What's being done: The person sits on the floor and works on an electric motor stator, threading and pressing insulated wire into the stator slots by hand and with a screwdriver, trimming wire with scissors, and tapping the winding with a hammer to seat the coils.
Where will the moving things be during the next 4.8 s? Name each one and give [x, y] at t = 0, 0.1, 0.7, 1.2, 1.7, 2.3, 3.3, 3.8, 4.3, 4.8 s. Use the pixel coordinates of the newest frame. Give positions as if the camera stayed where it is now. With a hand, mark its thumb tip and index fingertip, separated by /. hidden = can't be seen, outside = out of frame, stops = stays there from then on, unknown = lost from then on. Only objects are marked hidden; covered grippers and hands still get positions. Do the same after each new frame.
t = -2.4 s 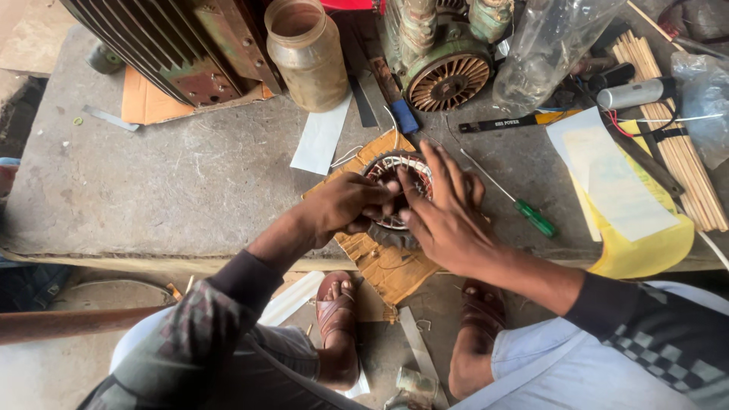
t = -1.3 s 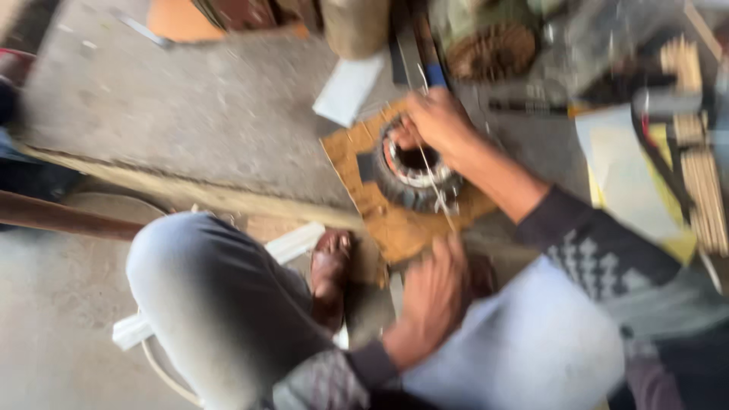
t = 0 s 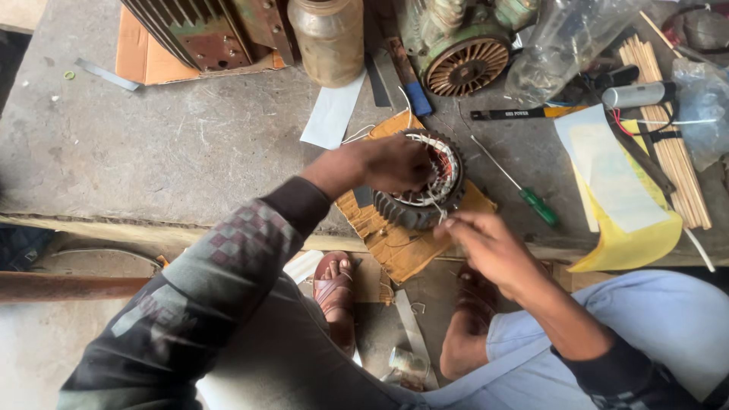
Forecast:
white binding thread: [437, 206] [439, 206] [435, 219] [434, 186] [432, 178] [440, 192] [433, 179] [428, 189] [422, 179] [422, 175]
left hand: [433, 178]/[419, 189] [443, 176]/[426, 184] [425, 161]/[416, 163] [428, 141]/[417, 141] [419, 138]/[409, 132] [450, 116]/[429, 162] [394, 165]/[377, 176] [431, 202]/[440, 202] [430, 198]/[444, 195] [430, 184]/[424, 184]
right hand: [451, 223]/[442, 232] [456, 215]/[448, 231] [432, 244]/[427, 267] [477, 154]/[470, 178] [460, 188]/[446, 200] [480, 164]/[483, 194] [467, 163]/[477, 178] [438, 234]/[453, 250] [426, 153]/[433, 179] [421, 171]/[426, 174]

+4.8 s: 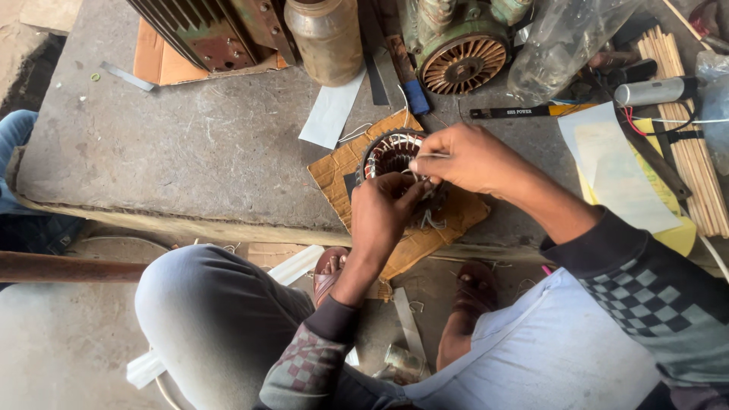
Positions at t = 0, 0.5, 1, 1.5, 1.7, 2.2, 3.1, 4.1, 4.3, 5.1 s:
white binding thread: [413, 173] [410, 171] [411, 166] [407, 171] [406, 183] [412, 204] [418, 192] [421, 168] [410, 166] [406, 172]
left hand: [421, 182]/[416, 182] [408, 186]/[409, 188] [407, 186]/[403, 179] [400, 187]/[394, 189] [399, 197]/[388, 199] [419, 261]/[407, 266] [400, 198]/[414, 200] [411, 167]/[419, 173] [404, 165]/[411, 173] [410, 192]/[394, 197]
right hand: [412, 169]/[418, 172] [415, 178]/[411, 171] [416, 169]/[409, 163] [416, 173]/[409, 164] [417, 181]/[420, 175] [390, 138]/[407, 150] [434, 181]/[476, 181] [443, 126]/[440, 118] [424, 190]/[411, 163] [417, 147]/[428, 152]

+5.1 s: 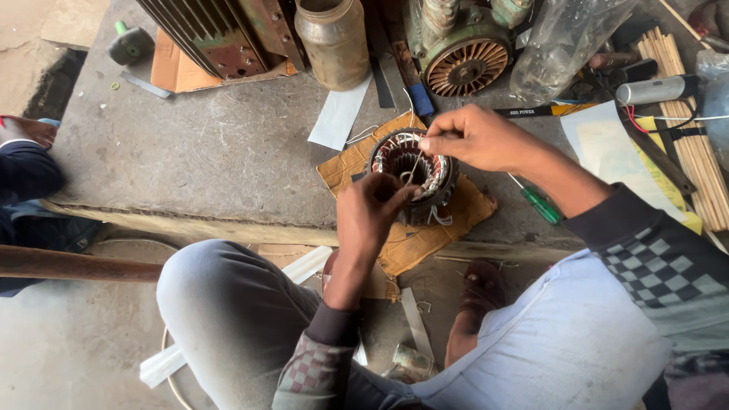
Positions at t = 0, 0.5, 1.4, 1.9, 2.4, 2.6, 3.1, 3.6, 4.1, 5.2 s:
white binding thread: [412, 171] [416, 193] [420, 181] [428, 157] [404, 137] [404, 140] [405, 142] [408, 198] [411, 174] hidden
left hand: [416, 190]/[400, 195] [430, 250]/[421, 251] [419, 220]/[418, 219] [422, 157]/[439, 166] [440, 158]/[429, 162] [436, 161]/[422, 163] [412, 170]/[403, 156] [417, 251]/[405, 257] [427, 243]/[420, 236] [429, 246]/[426, 240]
right hand: [422, 147]/[433, 152] [396, 116]/[412, 132] [416, 107]/[431, 115] [417, 148]/[445, 155] [409, 133]/[444, 137] [414, 132]/[460, 124] [406, 137]/[439, 126] [395, 125]/[404, 135] [390, 126]/[400, 133] [341, 190]/[355, 191]

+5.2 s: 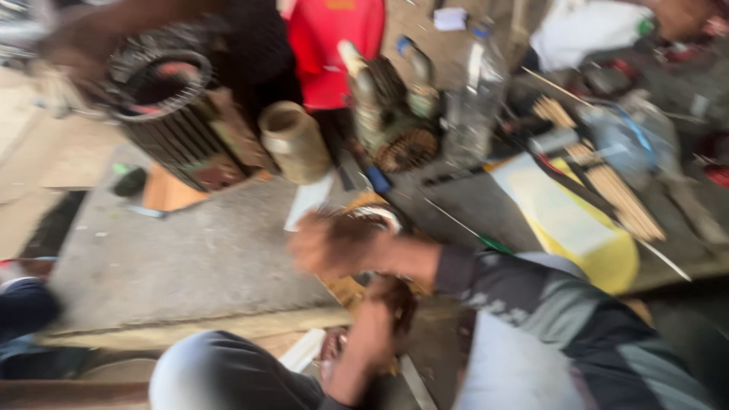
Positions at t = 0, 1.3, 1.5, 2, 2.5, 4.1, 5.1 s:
left hand: [407, 306]/[404, 301] [371, 249]/[374, 230] [389, 257]/[377, 238] [378, 244]/[372, 245] [390, 265]/[377, 258] [356, 286]/[350, 286] [359, 271]/[351, 276]
right hand: [316, 268]/[327, 266] [530, 96]/[541, 117] [584, 98]/[589, 119] outside [718, 209]/outside unknown

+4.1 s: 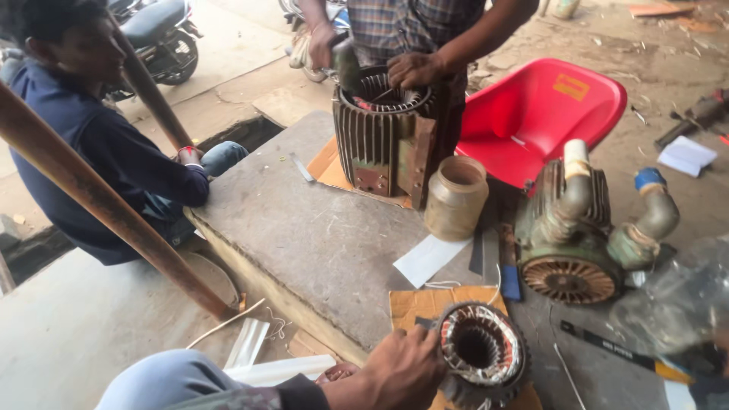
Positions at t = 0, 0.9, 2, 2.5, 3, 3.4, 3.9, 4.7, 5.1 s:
left hand: [429, 378]/[422, 371] [443, 368]/[432, 366] [441, 379]/[432, 372] [445, 365]/[435, 358] [439, 362]/[440, 347] outside outside [520, 389]/[524, 381] [486, 384]/[488, 360]

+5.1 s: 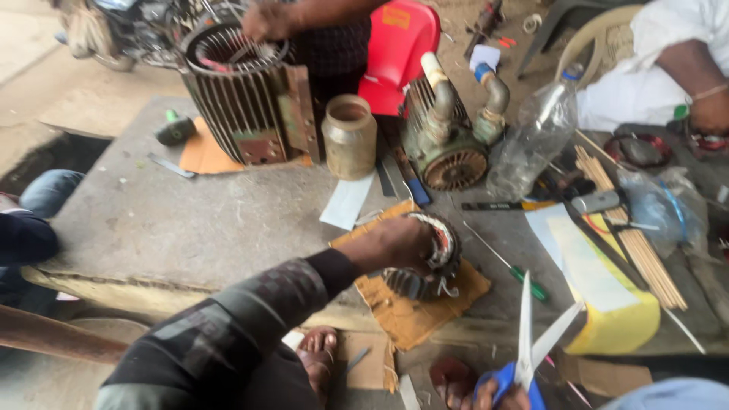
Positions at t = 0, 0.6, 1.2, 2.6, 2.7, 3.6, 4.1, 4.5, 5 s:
white binding thread: hidden hidden hidden [392, 266] [392, 265] [381, 259] [358, 233] [340, 211] [340, 211]
blue-handled scissors: [523, 370] [446, 361] [392, 331] [418, 295] [418, 294] [414, 297] [402, 303] [438, 282] [503, 223]
left hand: [425, 273]/[419, 256] [428, 260]/[421, 255] [426, 252]/[440, 241] [392, 259]/[398, 259] [391, 259]/[397, 259] [379, 243]/[388, 247] [352, 166]/[350, 158] [411, 264]/[416, 261] [423, 306]/[420, 262]
right hand: [496, 350]/[498, 336] [409, 322]/[408, 311] [371, 349]/[362, 342] [377, 308]/[370, 322] [376, 307]/[370, 322] [369, 307]/[365, 321] [348, 321]/[352, 330] [397, 298]/[406, 300] [506, 249]/[533, 249]

